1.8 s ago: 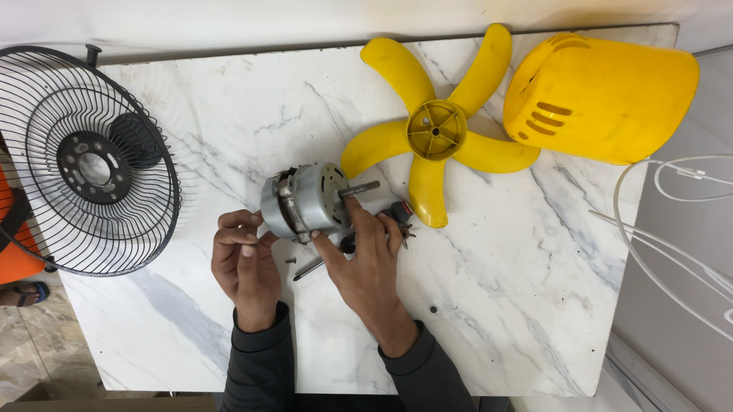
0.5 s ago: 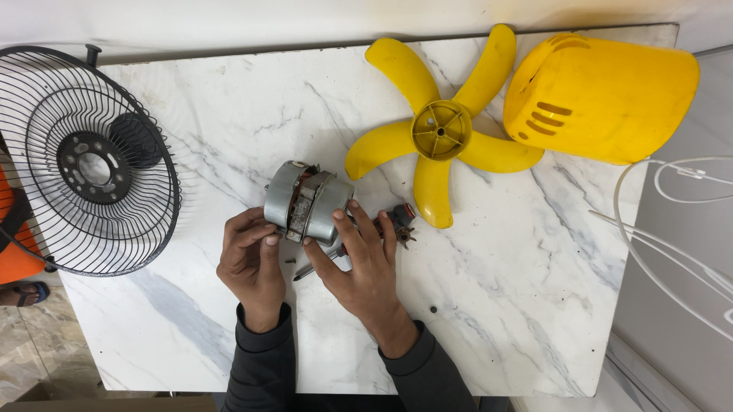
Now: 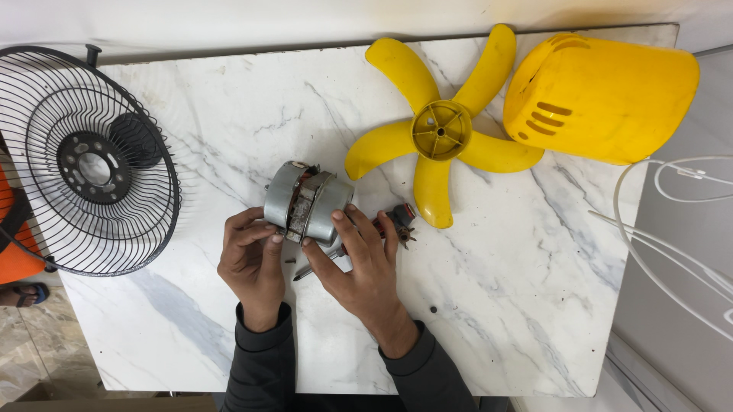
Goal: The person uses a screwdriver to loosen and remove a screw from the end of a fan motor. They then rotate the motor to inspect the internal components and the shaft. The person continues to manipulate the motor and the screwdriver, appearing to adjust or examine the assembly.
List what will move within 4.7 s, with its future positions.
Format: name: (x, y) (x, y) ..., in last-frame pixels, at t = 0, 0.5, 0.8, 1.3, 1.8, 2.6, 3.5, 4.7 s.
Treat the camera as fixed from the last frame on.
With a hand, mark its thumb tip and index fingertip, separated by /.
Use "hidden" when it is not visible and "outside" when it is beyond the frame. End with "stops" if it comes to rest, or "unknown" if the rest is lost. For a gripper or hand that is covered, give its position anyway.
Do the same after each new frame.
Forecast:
left hand: (281, 230)/(273, 230) (278, 233)/(275, 231) (281, 233)/(274, 230) (284, 231)/(267, 209) (268, 228)/(266, 213) (288, 243)/(264, 212) (269, 230)/(266, 215) (306, 260)/(265, 207)
right hand: (313, 248)/(308, 242) (314, 249)/(308, 243) (318, 247)/(307, 243) (316, 246)/(306, 242) (316, 248)/(308, 243) (320, 250)/(317, 244) (311, 275)/(305, 259) (314, 274)/(315, 270)

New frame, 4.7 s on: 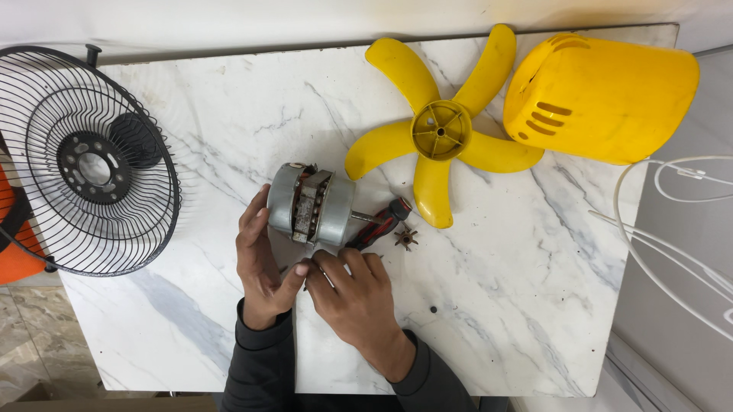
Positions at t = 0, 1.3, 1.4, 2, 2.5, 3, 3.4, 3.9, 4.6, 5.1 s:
silver fan motor: (310, 205) (312, 205) (312, 205) (303, 207) (302, 210) (301, 215) (301, 217) (301, 220) stops
left hand: (306, 260)/(264, 207) (343, 250)/(279, 214) (342, 247)/(278, 212) (337, 243)/(270, 214) (336, 241)/(279, 202) (333, 242)/(280, 188) (336, 241)/(289, 186) (341, 244)/(289, 189) (333, 234)/(297, 196) (330, 233)/(281, 206)
right hand: (314, 275)/(315, 270) (338, 250)/(343, 228) (338, 250)/(344, 229) (330, 250)/(332, 228) (333, 249)/(333, 230) (335, 250)/(334, 229) (340, 250)/(338, 225) (343, 250)/(339, 229) (332, 254)/(323, 225) (332, 254)/(320, 218)

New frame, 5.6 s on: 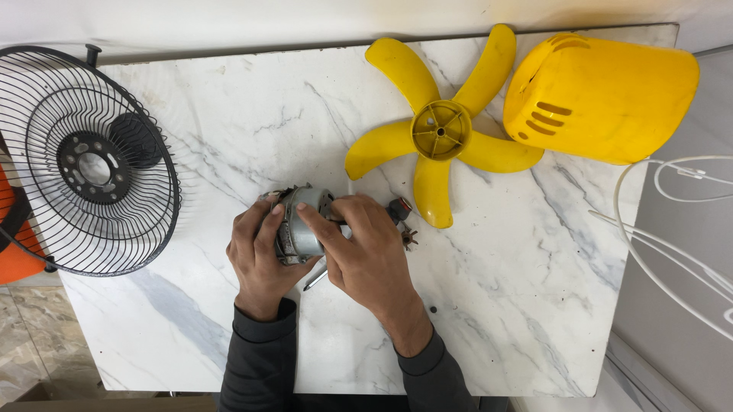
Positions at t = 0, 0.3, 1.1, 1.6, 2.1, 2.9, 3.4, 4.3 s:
silver fan motor: (298, 224) (298, 225) (296, 227) (270, 223) (286, 228) (304, 236) (303, 236) (306, 259)
left hand: (321, 232)/(280, 206) (322, 233)/(277, 211) (320, 237)/(271, 212) (312, 231)/(226, 204) (318, 241)/(244, 216) (322, 239)/(271, 224) (316, 237)/(272, 227) (319, 261)/(266, 251)
right hand: (327, 233)/(301, 206) (329, 235)/(303, 205) (392, 239)/(387, 219) (342, 262)/(343, 262) (333, 255)/(338, 229) (295, 278)/(330, 222) (292, 280)/(320, 221) (290, 307)/(318, 237)

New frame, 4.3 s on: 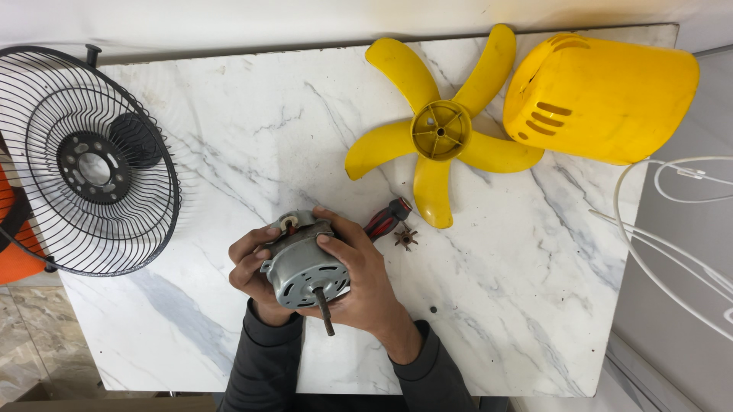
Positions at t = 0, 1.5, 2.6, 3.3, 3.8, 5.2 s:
silver fan motor: (305, 261) (320, 254) (321, 258) (313, 257) (303, 244) (294, 211)
left hand: (318, 262)/(265, 253) (338, 287)/(273, 228) (327, 293)/(282, 238) (320, 289)/(272, 240) (328, 269)/(266, 228) (320, 252)/(266, 225)
right hand: (289, 308)/(317, 239) (304, 302)/(343, 219) (302, 306)/(335, 213) (291, 301)/(330, 213) (285, 291)/(326, 229) (316, 247)/(330, 234)

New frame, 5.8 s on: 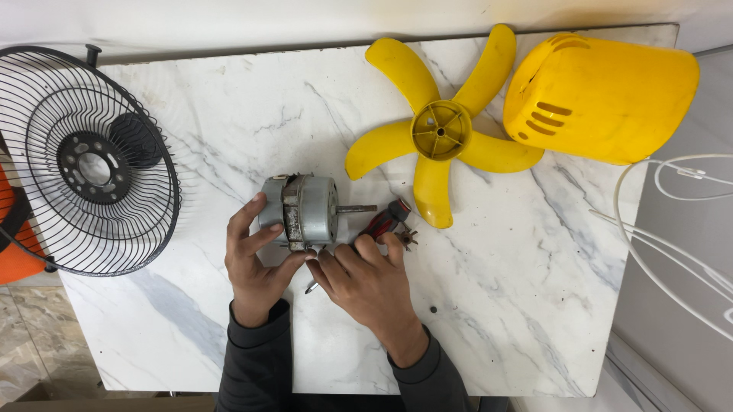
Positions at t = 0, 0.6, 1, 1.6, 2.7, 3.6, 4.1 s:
small metal screw: hidden hidden hidden (313, 285) (280, 246) stops
left hand: (318, 255)/(275, 227) (288, 252)/(280, 236) (241, 259)/(243, 262) (323, 283)/(310, 286) (273, 248)/(266, 246) (276, 246)/(270, 244) (282, 245)/(277, 252)
right hand: (313, 264)/(329, 260) (334, 258)/(330, 248) (310, 278)/(314, 279) (314, 292)/(321, 286) (304, 261)/(303, 244) (311, 252)/(313, 245) (316, 249)/(315, 245)

